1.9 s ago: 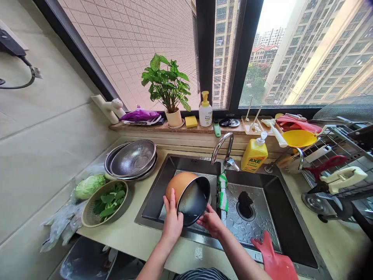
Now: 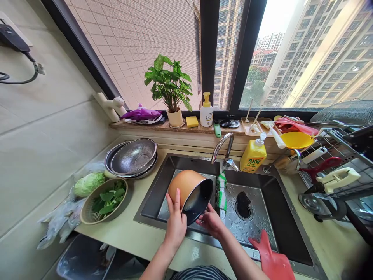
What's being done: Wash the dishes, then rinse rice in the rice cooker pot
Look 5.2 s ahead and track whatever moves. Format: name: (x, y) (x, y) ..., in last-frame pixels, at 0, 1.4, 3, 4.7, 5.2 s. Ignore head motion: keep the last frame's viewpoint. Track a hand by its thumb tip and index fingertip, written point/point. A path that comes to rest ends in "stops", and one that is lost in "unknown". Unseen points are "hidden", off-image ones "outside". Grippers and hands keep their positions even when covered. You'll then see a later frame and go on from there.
orange rice cooker pot with black interior: (191, 197) (193, 196) (195, 195) (228, 222) (233, 223)
clear water pitcher with white lid: hidden hidden hidden outside (328, 274)
left hand: (182, 213)/(176, 190) (182, 215)/(180, 192) (184, 217)/(183, 193) (217, 236)/(203, 208) (221, 240)/(209, 209)

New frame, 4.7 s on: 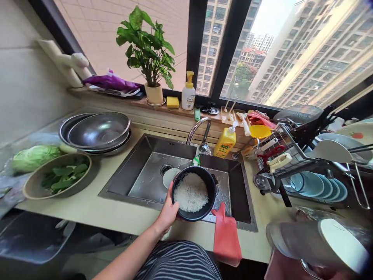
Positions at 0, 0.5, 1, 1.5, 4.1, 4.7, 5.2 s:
orange rice cooker pot with black interior: (194, 194) (197, 194) (196, 193) (195, 193) (191, 223) (179, 225) (179, 226)
clear water pitcher with white lid: (318, 247) (257, 223) (240, 219) (244, 215) (308, 233) (308, 233) hidden
left hand: (181, 204)/(173, 183) (185, 207)/(179, 184) (184, 209)/(179, 184) (184, 207)/(178, 183) (173, 232)/(172, 206) (162, 229)/(161, 209) (150, 231)/(154, 219)

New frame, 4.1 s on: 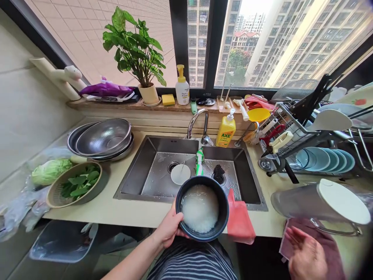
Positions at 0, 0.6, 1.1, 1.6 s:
orange rice cooker pot with black interior: (202, 208) (191, 212) stops
left hand: (186, 219)/(181, 197) (176, 217)/(172, 201) (164, 219)/(167, 211) (166, 225)/(171, 217)

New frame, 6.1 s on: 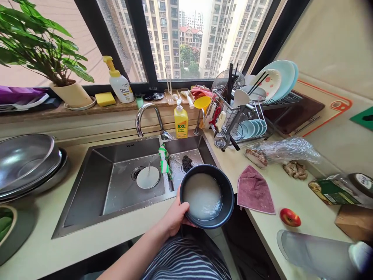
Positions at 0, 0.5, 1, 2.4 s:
orange rice cooker pot with black interior: (206, 196) (219, 207) (215, 216) (257, 263)
clear water pitcher with white lid: (323, 257) (349, 259) outside hidden
left hand: (190, 209)/(187, 188) (203, 218)/(199, 193) (198, 226)/(194, 195) (241, 277)/(225, 227)

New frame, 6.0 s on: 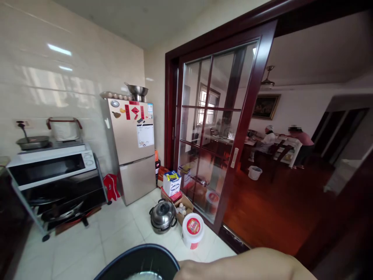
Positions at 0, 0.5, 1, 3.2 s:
orange rice cooker pot with black interior: (140, 267) (86, 204) (52, 178) outside
mauve cleaning cloth: hidden hidden (76, 167) outside

